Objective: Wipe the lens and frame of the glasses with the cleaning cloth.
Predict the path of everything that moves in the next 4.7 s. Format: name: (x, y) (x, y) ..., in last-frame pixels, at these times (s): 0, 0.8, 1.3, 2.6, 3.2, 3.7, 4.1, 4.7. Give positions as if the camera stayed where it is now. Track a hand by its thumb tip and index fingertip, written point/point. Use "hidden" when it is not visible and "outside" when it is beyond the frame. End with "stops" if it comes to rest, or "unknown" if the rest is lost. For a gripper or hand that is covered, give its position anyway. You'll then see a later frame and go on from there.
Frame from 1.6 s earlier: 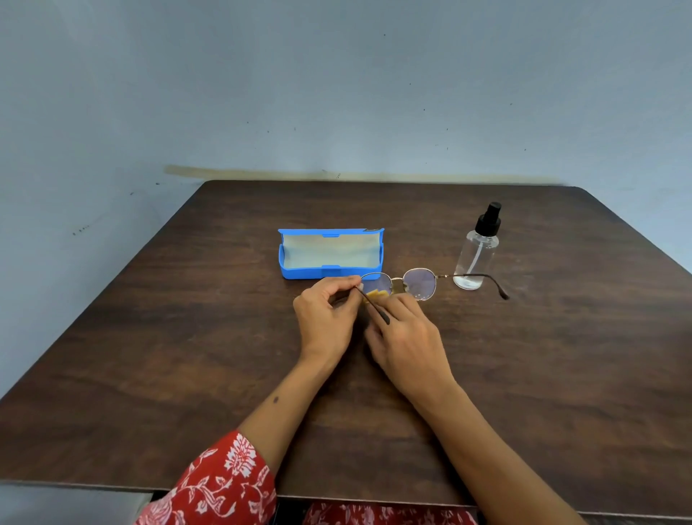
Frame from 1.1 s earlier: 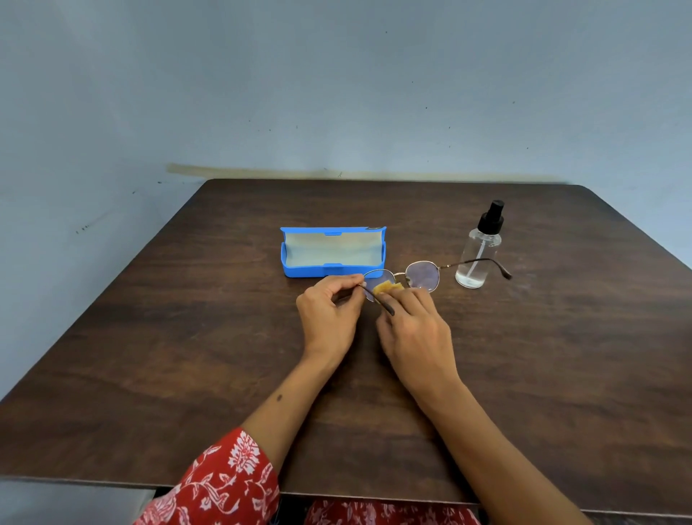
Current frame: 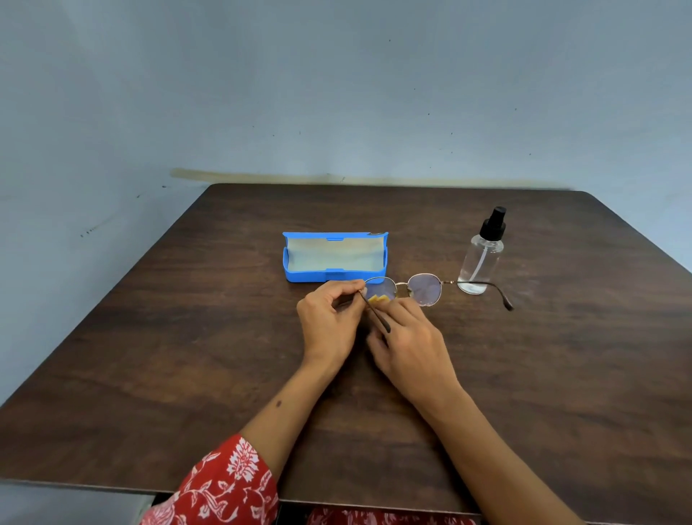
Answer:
yellow cleaning cloth: (378, 301) (388, 289) (391, 281) (377, 298) (393, 286) (381, 298) (375, 302) (382, 299)
right hand: (381, 322)/(373, 310) (393, 310)/(387, 295) (393, 301)/(389, 288) (378, 323)/(370, 318) (401, 303)/(396, 289) (383, 320)/(374, 309) (376, 325)/(368, 318) (387, 321)/(378, 311)

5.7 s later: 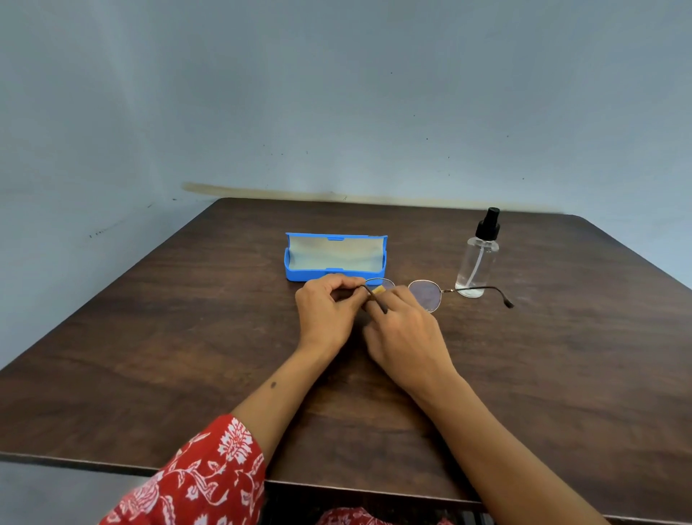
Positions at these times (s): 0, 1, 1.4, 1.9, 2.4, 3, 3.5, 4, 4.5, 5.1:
metal-framed eyeglasses: (402, 288) (400, 285) (397, 277) (396, 278) (392, 274) (391, 274) (391, 272) (391, 274) (391, 277) (398, 278)
yellow cleaning cloth: (377, 291) (382, 285) (383, 289) (375, 290) (399, 284) (376, 286) (379, 284) (374, 284) (367, 294) (373, 284)
right hand: (376, 315)/(371, 314) (382, 309)/(371, 303) (389, 309)/(378, 304) (379, 303)/(369, 304) (391, 292)/(391, 272) (385, 309)/(376, 299) (379, 310)/(373, 299) (378, 311)/(371, 299) (366, 319)/(362, 312) (380, 304)/(372, 295)

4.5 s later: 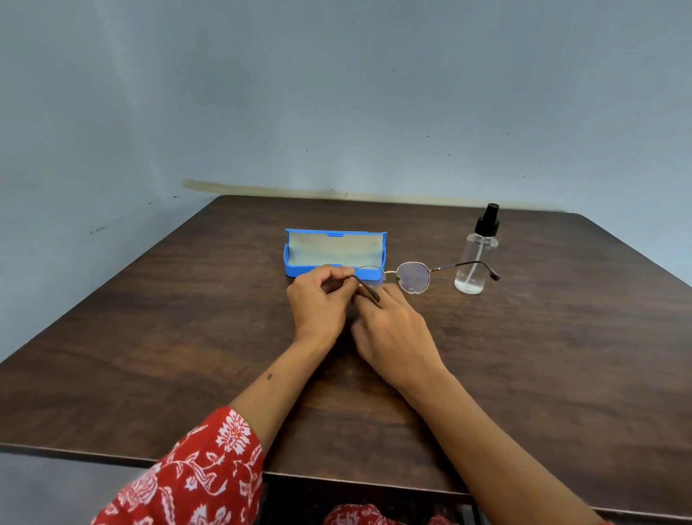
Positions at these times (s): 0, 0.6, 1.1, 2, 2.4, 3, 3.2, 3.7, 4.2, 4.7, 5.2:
metal-framed eyeglasses: (390, 273) (397, 274) (399, 275) (401, 280) (404, 281) (388, 270) (383, 268) (389, 277) (371, 269) (376, 267) (378, 269)
yellow cleaning cloth: (365, 289) (372, 279) (373, 282) (375, 286) (380, 274) (370, 310) (424, 289) (424, 287) (416, 273) (402, 272) (415, 272)
left hand: (353, 279)/(353, 272) (360, 281)/(358, 273) (362, 282)/(358, 274) (364, 284)/(362, 276) (364, 286)/(365, 278) (346, 278)/(348, 280) (344, 276)/(347, 276) (352, 282)/(343, 282) (335, 273)/(328, 276) (338, 270)/(333, 272) (341, 272)/(337, 273)
right hand: (365, 313)/(361, 308) (379, 300)/(371, 290) (377, 306)/(370, 301) (376, 314)/(370, 314) (385, 298)/(377, 293) (380, 317)/(383, 332) (435, 293)/(430, 289) (437, 294)/(430, 291) (426, 283)/(417, 271) (406, 305)/(399, 280) (417, 306)/(410, 283)

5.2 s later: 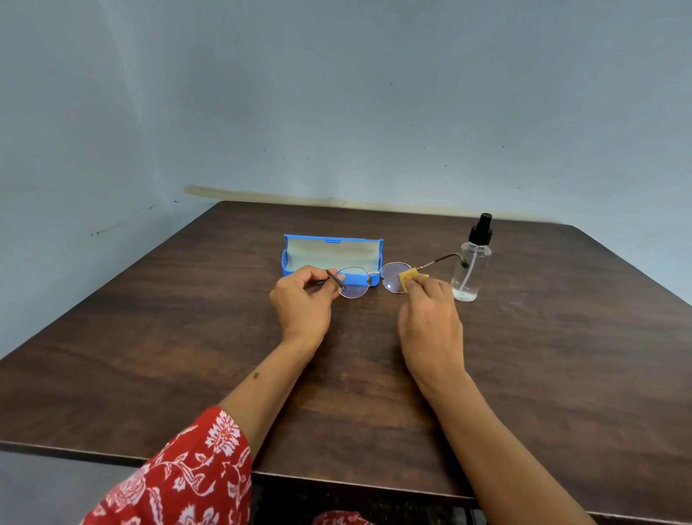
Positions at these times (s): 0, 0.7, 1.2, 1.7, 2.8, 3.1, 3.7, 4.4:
yellow cleaning cloth: (410, 278) (406, 280) (390, 282) (393, 281) (397, 283) (391, 281) (403, 281) (404, 280)
right hand: (412, 312)/(405, 289) (409, 313)/(404, 289) (398, 315)/(390, 289) (404, 313)/(396, 288) (407, 308)/(399, 285) (395, 317)/(392, 292) (404, 308)/(397, 286) (410, 307)/(405, 283)

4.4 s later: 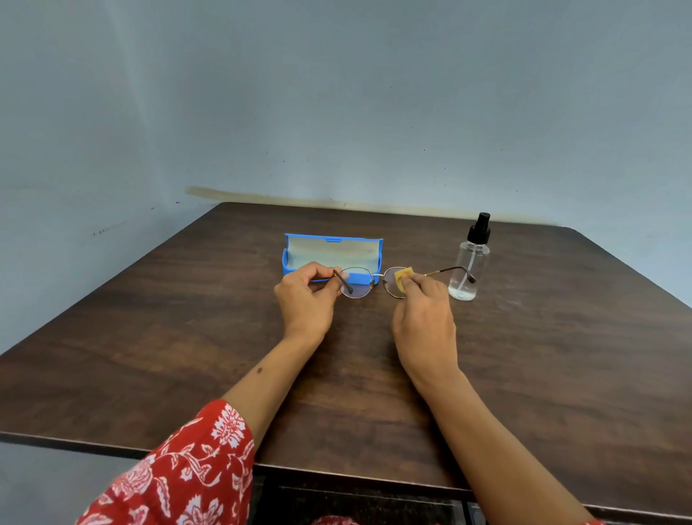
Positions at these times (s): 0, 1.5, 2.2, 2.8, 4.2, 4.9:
metal-framed eyeglasses: (377, 276) (375, 275) (374, 274) (372, 273) (378, 282) (398, 285)
yellow cleaning cloth: (403, 278) (404, 278) (407, 276) (403, 278) (421, 272) (428, 292)
left hand: (345, 276)/(338, 281) (340, 274)/(335, 277) (339, 275)/(335, 280) (336, 278)/(334, 280) (341, 281)/(335, 281) (356, 280)/(364, 284)
right hand: (409, 305)/(404, 281) (406, 314)/(402, 289) (406, 316)/(402, 290) (405, 315)/(397, 291) (424, 275)/(420, 270) (446, 273)/(436, 278)

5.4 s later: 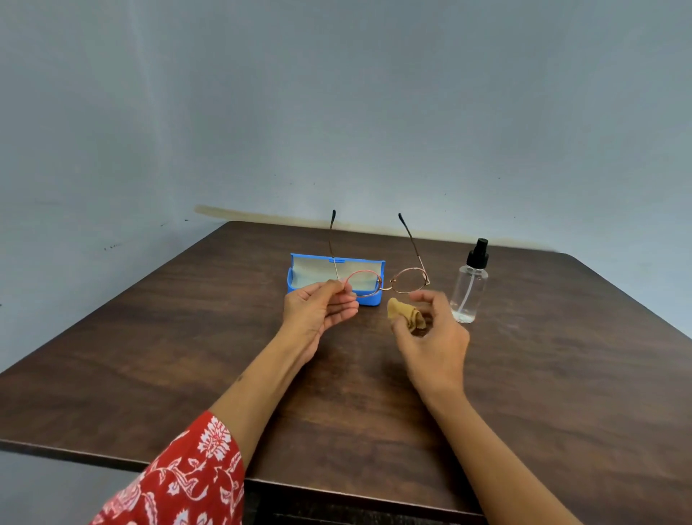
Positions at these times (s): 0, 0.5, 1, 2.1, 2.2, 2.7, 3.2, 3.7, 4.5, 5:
yellow cleaning cloth: (405, 314) (363, 272) (367, 276) (364, 277) (375, 268) (369, 267) (358, 274) (353, 280) (360, 275) (351, 279)
right hand: (399, 317)/(405, 297) (370, 283)/(360, 275) (370, 292)/(362, 281) (371, 298)/(364, 279) (380, 293)/(374, 271) (375, 290)/(369, 271) (366, 294)/(359, 277) (361, 299)/(350, 285) (365, 295)/(354, 284) (356, 302)/(346, 287)

